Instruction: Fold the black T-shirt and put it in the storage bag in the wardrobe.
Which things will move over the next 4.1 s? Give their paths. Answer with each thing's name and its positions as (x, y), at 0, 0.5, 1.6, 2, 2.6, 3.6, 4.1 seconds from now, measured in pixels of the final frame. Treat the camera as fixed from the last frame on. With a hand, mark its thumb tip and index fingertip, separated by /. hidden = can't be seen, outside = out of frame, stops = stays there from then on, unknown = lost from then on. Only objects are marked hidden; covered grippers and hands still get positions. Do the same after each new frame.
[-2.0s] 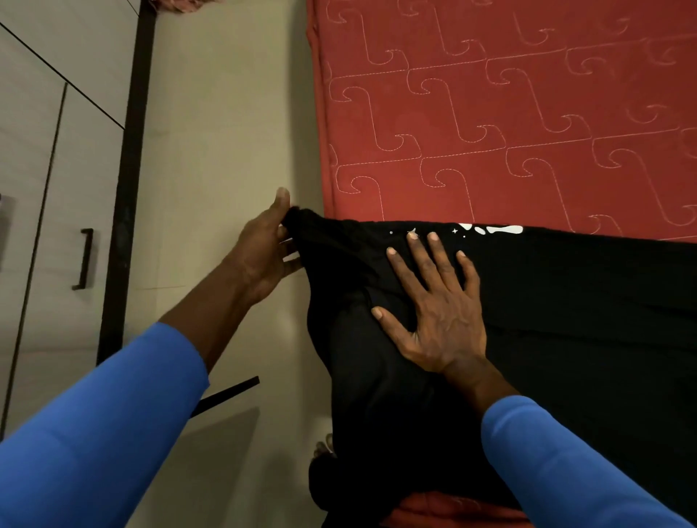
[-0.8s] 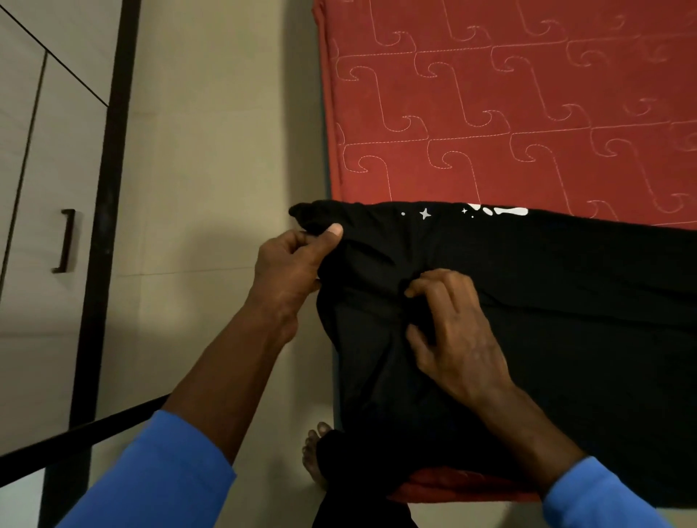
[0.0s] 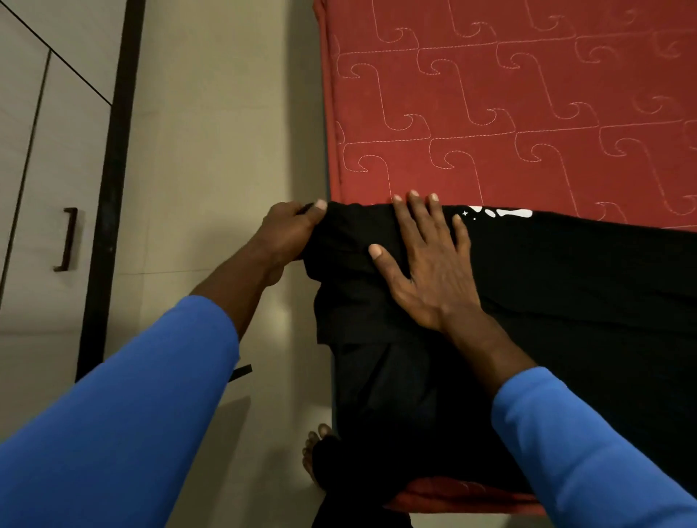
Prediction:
black printed T-shirt: (523, 346) (522, 344) (521, 353) (524, 357) (518, 350) (531, 360) (529, 352)
left hand: (320, 197)/(324, 212) (315, 193)/(316, 212) (323, 317)/(310, 308) (307, 313)/(304, 313) (332, 330)/(317, 349) (320, 354)/(330, 324) (315, 217)/(315, 221)
right hand: (376, 246)/(399, 197) (357, 278)/(402, 201) (403, 367)/(399, 320) (423, 347)/(419, 331) (318, 239)/(312, 222) (421, 330)/(410, 314) (429, 231)/(430, 214)

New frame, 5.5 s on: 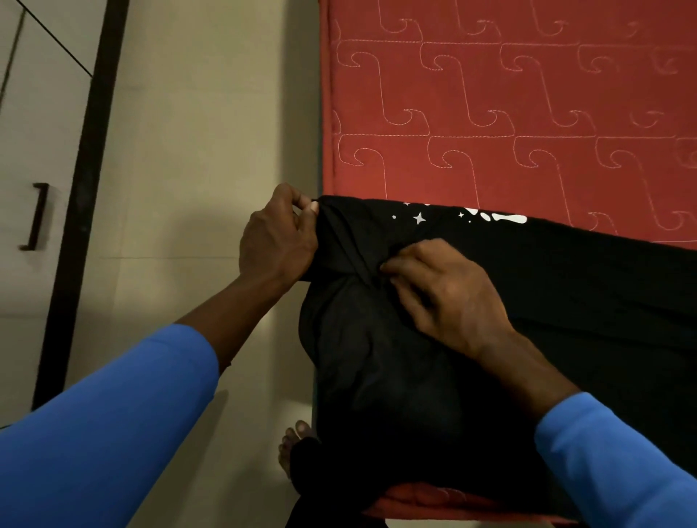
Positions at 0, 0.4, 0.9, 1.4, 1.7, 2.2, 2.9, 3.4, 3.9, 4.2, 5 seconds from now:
black printed T-shirt: (512, 351) (509, 350) (499, 353) (507, 353) (517, 396) (506, 358) (569, 369) (505, 303) (497, 298) (502, 299) (509, 302)
left hand: (312, 200)/(304, 205) (291, 210)/(292, 231) (251, 245)/(263, 301) (281, 294)/(284, 328) (361, 386)/(347, 356) (429, 490)/(457, 431) (461, 418)/(467, 421) (438, 290)/(456, 296) (412, 320)/(433, 298) (412, 284)/(428, 281) (436, 289)/(429, 271)
right hand: (395, 276)/(386, 257) (407, 232)/(407, 212) (361, 256)/(361, 213) (360, 259)/(365, 213) (376, 260)/(394, 210) (672, 493)/outside outside outside (619, 321)/(674, 306) outside outside

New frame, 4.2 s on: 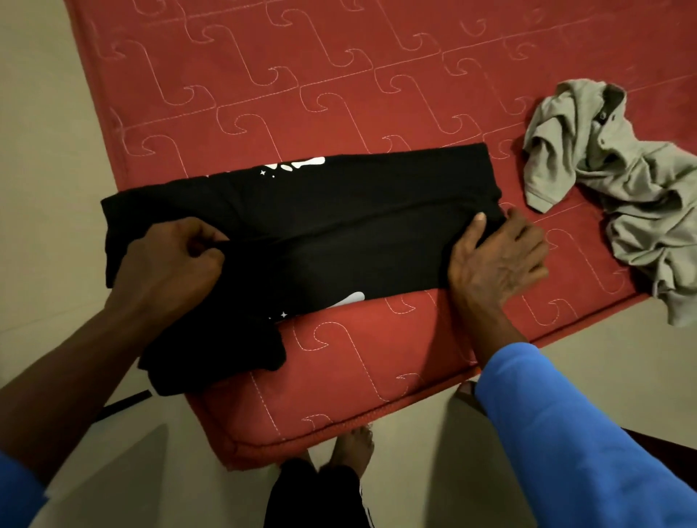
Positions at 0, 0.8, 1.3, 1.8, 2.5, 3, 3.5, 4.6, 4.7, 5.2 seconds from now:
black printed T-shirt: (314, 236) (308, 234) (316, 230) (334, 236) (335, 240) (333, 238) (319, 237) (320, 236) (330, 231) (326, 233)
left hand: (216, 249)/(230, 241) (249, 247)/(242, 233) (252, 271)/(229, 235) (130, 242)/(121, 229) (216, 359)/(190, 337) (61, 306)/(83, 295) (100, 316)/(86, 294) (94, 203)/(89, 196) (88, 182)/(86, 189) (60, 188)/(73, 215)
right hand: (483, 218)/(511, 216) (520, 263)/(513, 251) (520, 242)/(532, 217) (264, 297)/(281, 237) (257, 311)/(282, 235) (246, 317)/(282, 233) (216, 298)/(237, 224) (230, 270)/(253, 209) (236, 236)/(260, 184) (229, 192)/(242, 151)

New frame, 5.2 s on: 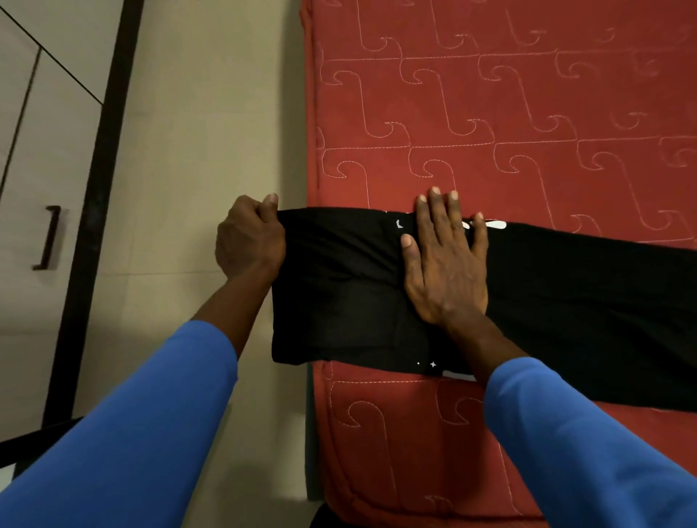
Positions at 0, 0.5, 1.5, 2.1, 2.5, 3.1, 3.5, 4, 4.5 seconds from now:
black printed T-shirt: (490, 302) (486, 301) (460, 298) (507, 304) (525, 309) (558, 329) (463, 311) (451, 300) (463, 304)
left hand: (264, 191)/(259, 214) (381, 227)/(368, 222) (582, 340)/(557, 303) (672, 328)/outside (688, 313)/outside outside (531, 274)/(550, 276) (592, 243)/(621, 226) (583, 244)/(584, 248)
right hand: (410, 234)/(428, 196) (416, 236)/(436, 199) (675, 315)/outside outside outside outside (543, 383)/(560, 344) (628, 361)/(608, 374) (628, 361)/(624, 389)

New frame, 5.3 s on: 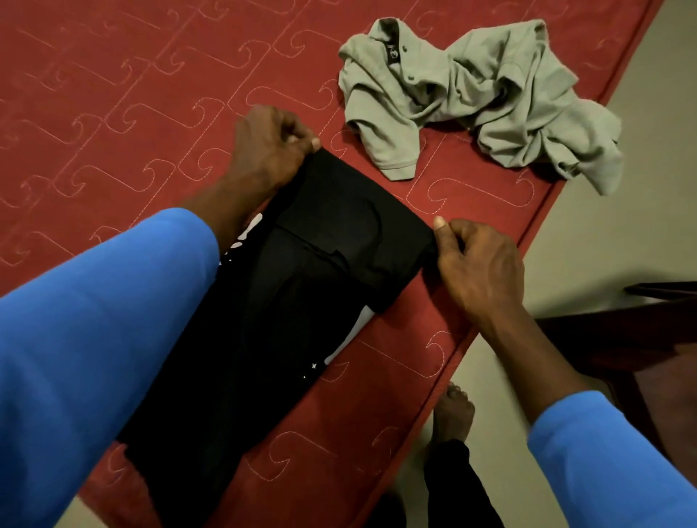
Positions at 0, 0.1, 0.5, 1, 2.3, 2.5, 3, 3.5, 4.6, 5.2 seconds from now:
black printed T-shirt: (278, 316) (279, 318) (280, 319) (274, 326) (265, 330) (257, 328) (207, 380) (218, 375) (293, 308) (287, 318)
left hand: (313, 143)/(312, 140) (315, 145)/(314, 141) (285, 241)/(305, 207) (293, 182)/(289, 179) (310, 185)/(341, 166) (281, 150)/(297, 143) (171, 316)/(179, 312) (252, 221)/(235, 240) (235, 169)/(229, 199) (227, 230)/(213, 273)
right hand: (442, 216)/(452, 259) (438, 219)/(450, 260) (372, 300)/(389, 277) (418, 236)/(424, 257) (380, 261)/(400, 237) (362, 269)/(370, 256) (292, 416)/(270, 388) (337, 306)/(351, 340) (381, 194)/(410, 226) (330, 294)/(371, 334)

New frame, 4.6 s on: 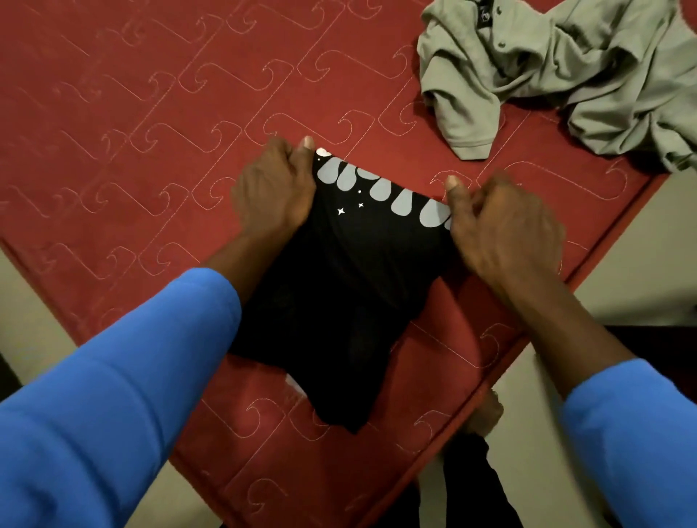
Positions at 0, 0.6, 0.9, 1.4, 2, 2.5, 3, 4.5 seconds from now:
black printed T-shirt: (346, 281) (341, 290) (333, 293) (333, 290) (346, 288) (365, 201) (375, 239) hidden
left hand: (304, 136)/(294, 166) (291, 197)/(272, 239) (273, 246)/(264, 248) (249, 241)/(260, 239) (300, 175)/(284, 195) (290, 123)/(295, 102) (286, 271)/(300, 253) unknown
right hand: (455, 172)/(478, 210) (388, 272)/(424, 317) (386, 322)/(417, 335) (391, 296)/(430, 294) (423, 203)/(449, 210) (427, 136)/(429, 119) (438, 289)/(429, 269) unknown

